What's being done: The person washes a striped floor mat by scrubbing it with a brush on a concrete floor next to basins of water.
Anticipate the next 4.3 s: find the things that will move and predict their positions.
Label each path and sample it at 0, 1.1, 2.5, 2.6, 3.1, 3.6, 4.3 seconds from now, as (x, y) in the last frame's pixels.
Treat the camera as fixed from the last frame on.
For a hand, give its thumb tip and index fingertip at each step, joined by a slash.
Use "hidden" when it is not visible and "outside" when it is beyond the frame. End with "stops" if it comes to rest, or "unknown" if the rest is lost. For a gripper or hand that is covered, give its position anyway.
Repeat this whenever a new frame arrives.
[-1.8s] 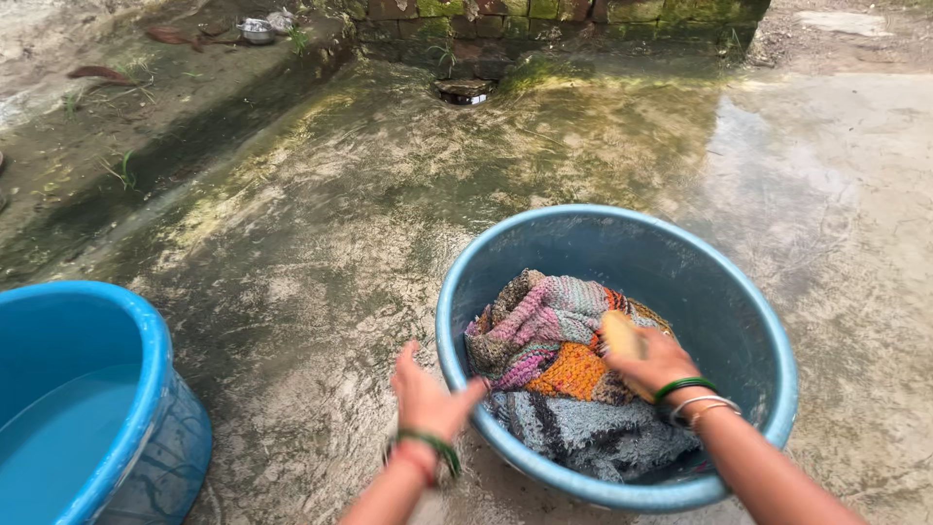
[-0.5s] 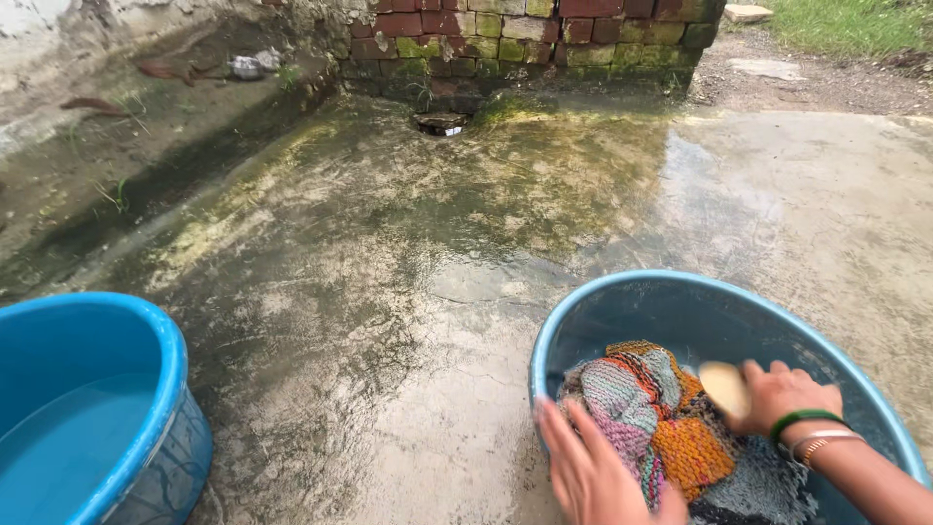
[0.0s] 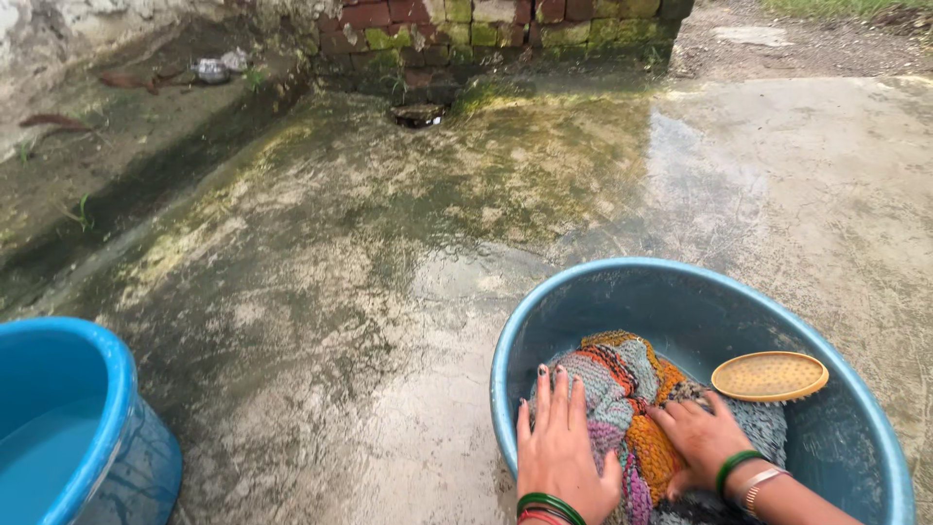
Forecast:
oval scrub brush: (768, 376) (768, 376) (768, 376) (768, 376) (768, 376) (768, 376) (692, 364)
orange striped knitted mat: (656, 437) (559, 202) (355, 443) (356, 450) (360, 442) stops
left hand: (609, 458)/(566, 381) (547, 288)/(500, 225) outside/(345, 504) outside/(335, 511) outside outside/(360, 484) (588, 459)/(582, 402)
right hand: (675, 504)/(648, 400) (620, 131)/(602, 85) (488, 456)/(457, 452) (462, 487)/(432, 475) outside/(365, 519) (403, 447)/(389, 411) (690, 371)/(701, 352)

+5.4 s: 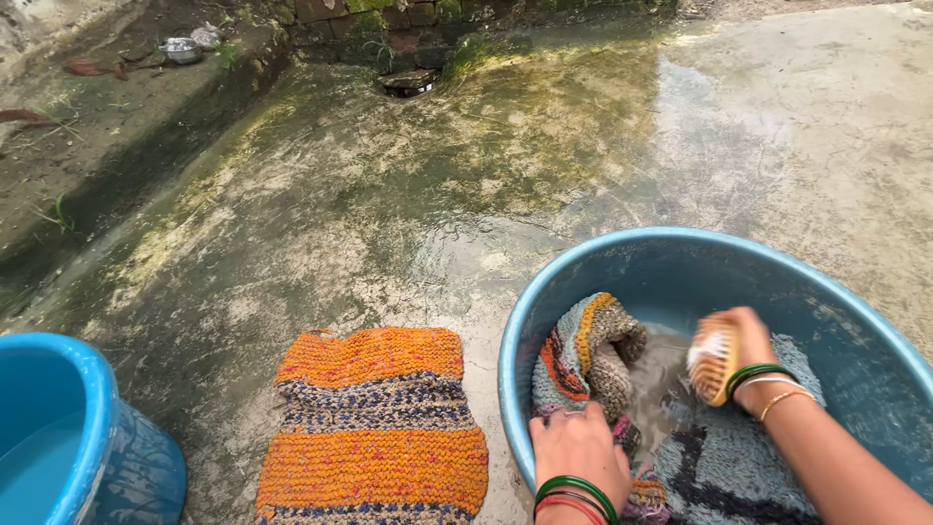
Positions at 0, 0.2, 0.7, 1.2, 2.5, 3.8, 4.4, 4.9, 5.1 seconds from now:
oval scrub brush: (711, 362) (695, 367) (646, 358) (606, 342) (594, 353) outside outside outside outside
grey and pink multicolour knitted mat: (590, 367) (594, 363) (588, 362) (573, 374) (584, 413) (618, 349) stops
left hand: (619, 457)/(589, 430) (620, 431)/(603, 422) (616, 420)/(610, 420) (603, 407)/(598, 412) (575, 409)/(521, 352) outside outside outside outside
right hand: (716, 310)/(699, 327) (696, 319)/(686, 340) (658, 357)/(662, 351) (617, 317)/(602, 312) (601, 298)/(591, 307) outside outside outside outside/(423, 522)

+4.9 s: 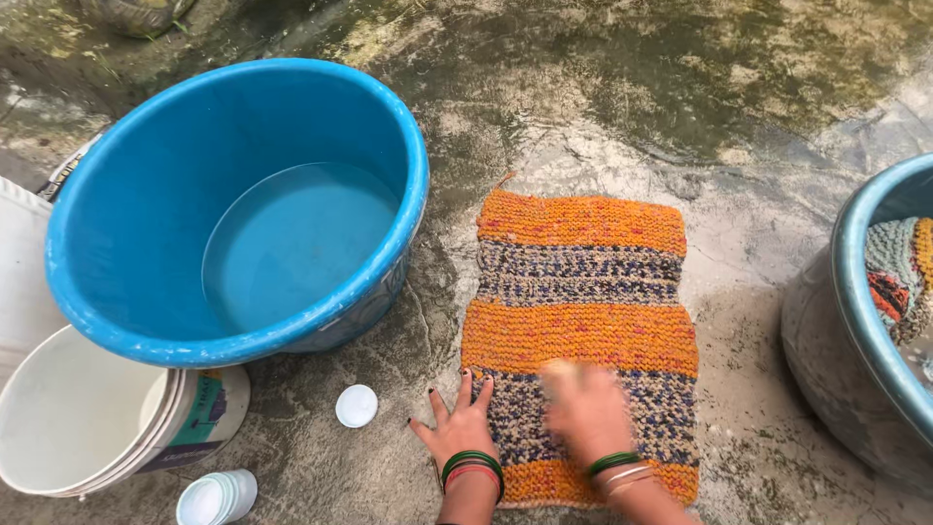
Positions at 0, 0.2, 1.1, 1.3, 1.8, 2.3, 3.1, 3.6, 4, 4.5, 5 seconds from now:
oval scrub brush: (563, 384) (646, 363) (633, 381) (620, 379) (644, 353) (707, 388) (543, 420) (564, 400) (673, 368) (713, 402) (646, 364)
left hand: (465, 438)/(487, 385) (461, 443)/(485, 386) (458, 436)/(487, 382) (458, 443)/(488, 380) (456, 443)/(488, 383) (445, 449)/(478, 382) (458, 439)/(486, 378) (450, 448)/(482, 384) stops
right hand: (559, 403)/(555, 373) (627, 376)/(644, 353) (621, 386)/(639, 395) (612, 366)/(619, 390) (630, 342)/(648, 344) (677, 392)/(710, 380) (535, 422)/(555, 419) (563, 404)/(580, 399) (650, 384)/(673, 359) (690, 408)/(722, 392) (639, 368)/(657, 358)

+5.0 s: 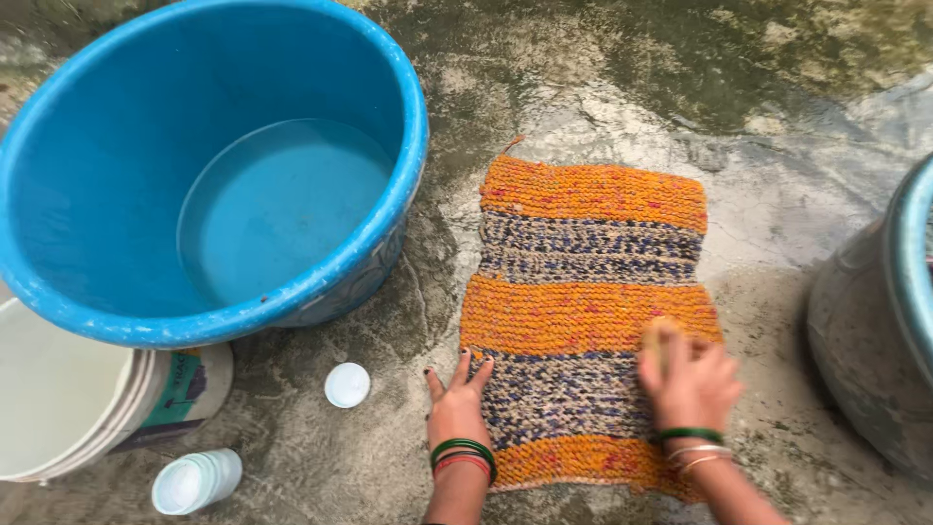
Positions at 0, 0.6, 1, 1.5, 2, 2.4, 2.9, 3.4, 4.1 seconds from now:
oval scrub brush: (662, 341) (593, 377) (555, 324) (533, 296) (506, 284) (487, 309) (619, 259) (668, 286) (669, 317)
orange striped knitted mat: (590, 322) (590, 322) (590, 322) (591, 313) (582, 306) (591, 312) (591, 300) (579, 307) (592, 314)
left hand: (447, 431)/(483, 360) (421, 444)/(467, 382) (491, 484)/(484, 440) (457, 512)/(454, 464) (450, 504)/(450, 494) (447, 468)/(447, 468) (458, 435)/(444, 435) (479, 349)/(448, 332) (493, 332)/(479, 330)
right hand: (655, 345)/(675, 335) (615, 394)/(572, 358) (554, 347)/(542, 305) (537, 306)/(523, 289) (514, 298)/(496, 271) (501, 337)/(459, 311) (604, 278)/(591, 243) (663, 302)/(673, 264) (656, 293)/(677, 301)

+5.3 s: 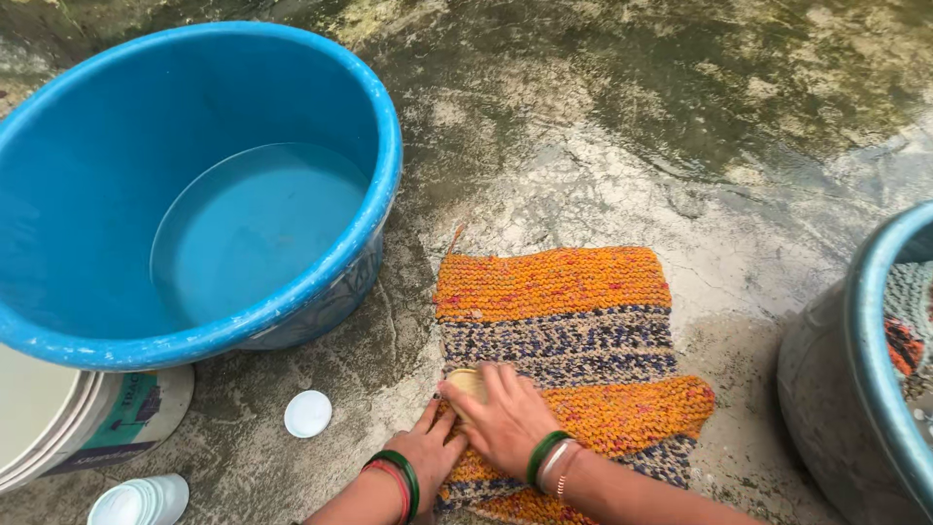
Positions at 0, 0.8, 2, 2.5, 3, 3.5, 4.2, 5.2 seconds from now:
oval scrub brush: (468, 389) (515, 385) (558, 355) (561, 342) (557, 325) (528, 314) (473, 331) (531, 315)
left hand: (423, 524)/(463, 428) (460, 446)/(473, 368) (457, 462)/(462, 407) (448, 439)/(452, 414) (452, 445)/(441, 430) (442, 461)/(443, 441) (443, 457)/(430, 449) (452, 458)/(426, 455)
right hand: (475, 413)/(459, 380) (529, 419)/(510, 383) (579, 384)/(575, 347) (589, 368)/(578, 356) (588, 354)/(570, 339) (553, 352)/(516, 324) (497, 360)/(467, 338) (552, 356)/(521, 330)

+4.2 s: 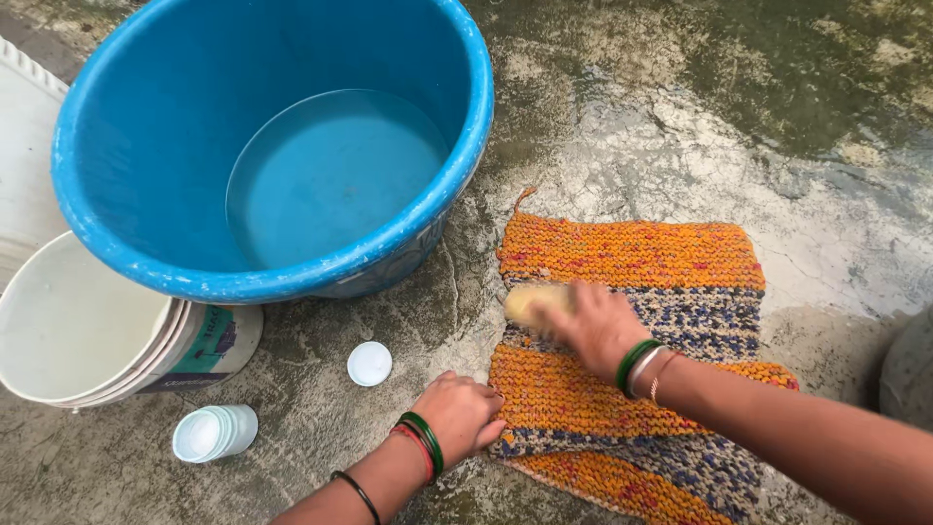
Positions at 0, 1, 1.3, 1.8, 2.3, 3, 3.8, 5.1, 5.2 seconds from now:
oval scrub brush: (538, 305) (599, 294) (637, 306) (638, 321) (634, 319) (793, 308) (555, 398) (591, 290) (601, 277)
left hand: (501, 428)/(486, 419) (511, 431)/(483, 424) (520, 430)/(494, 426) (517, 424)/(494, 420) (516, 424)/(492, 411) (529, 428)/(506, 415) (515, 412)/(494, 407) (502, 417)/(498, 402) (506, 414)/(495, 410)
right hand: (562, 337)/(531, 311) (618, 339)/(586, 309) (646, 333)/(650, 314) (643, 355)/(648, 328) (648, 356)/(653, 326) (752, 319)/(783, 307) (578, 436)/(575, 388) (588, 317)/(586, 285) (593, 312)/(597, 274)

